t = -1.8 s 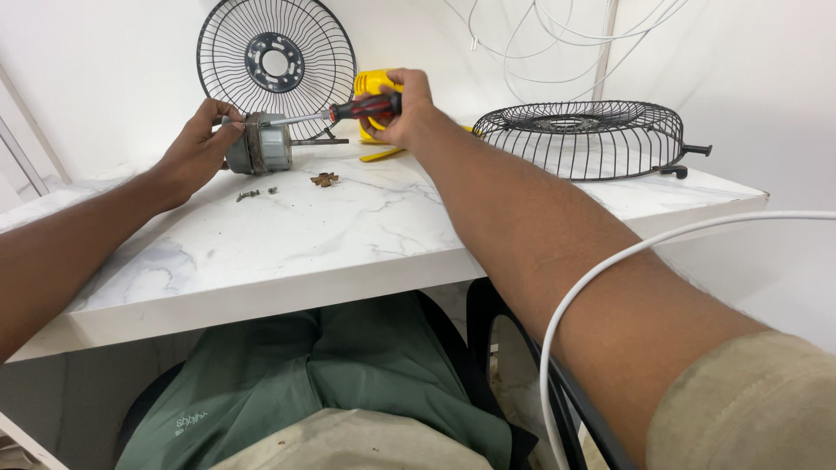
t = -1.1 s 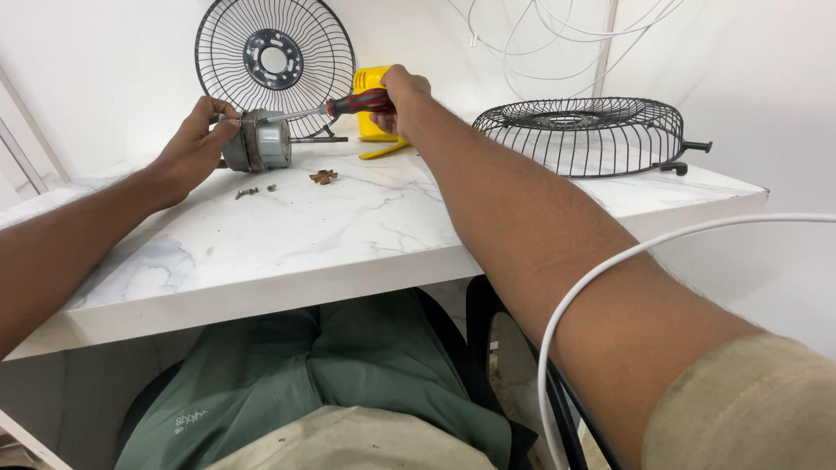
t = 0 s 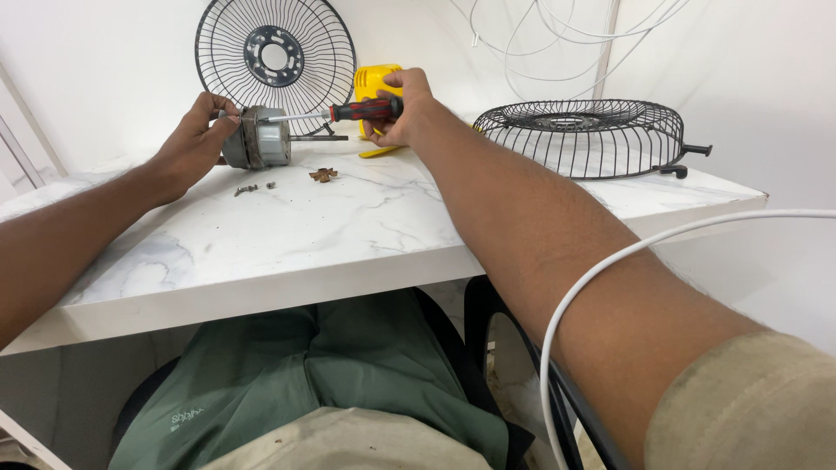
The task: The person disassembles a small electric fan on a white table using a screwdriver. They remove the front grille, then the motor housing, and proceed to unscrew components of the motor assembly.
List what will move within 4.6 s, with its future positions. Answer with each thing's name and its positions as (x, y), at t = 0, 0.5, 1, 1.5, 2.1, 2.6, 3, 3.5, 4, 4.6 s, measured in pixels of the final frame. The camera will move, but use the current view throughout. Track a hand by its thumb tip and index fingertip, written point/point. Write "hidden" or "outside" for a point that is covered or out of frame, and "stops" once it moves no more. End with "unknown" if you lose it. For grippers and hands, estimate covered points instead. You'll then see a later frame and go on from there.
right hand: (390, 88)/(378, 101) (391, 93)/(380, 104) (385, 93)/(376, 108) (380, 104)/(378, 119) (379, 84)/(372, 99) (377, 77)/(373, 89) (382, 99)/(374, 113) (382, 95)/(374, 106) (385, 86)/(376, 96) (383, 91)/(376, 98)

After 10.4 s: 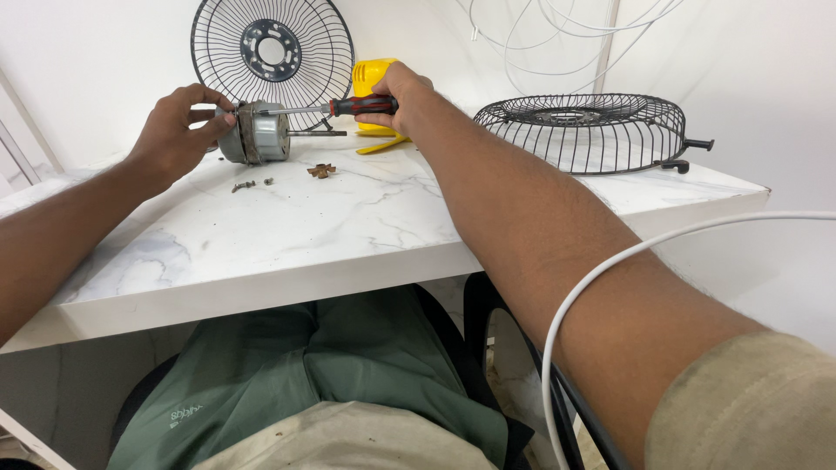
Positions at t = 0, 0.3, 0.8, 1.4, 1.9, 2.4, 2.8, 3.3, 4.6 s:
red and black screwdriver: (336, 107) (335, 107) (334, 108) (334, 106) (332, 125) (332, 127) (339, 104) stops
right hand: (378, 86)/(378, 89) (377, 86)/(377, 90) (378, 87)/(377, 89) (376, 83)/(377, 89) (384, 77)/(375, 85) (352, 65)/(374, 92) (386, 69)/(395, 89) stops

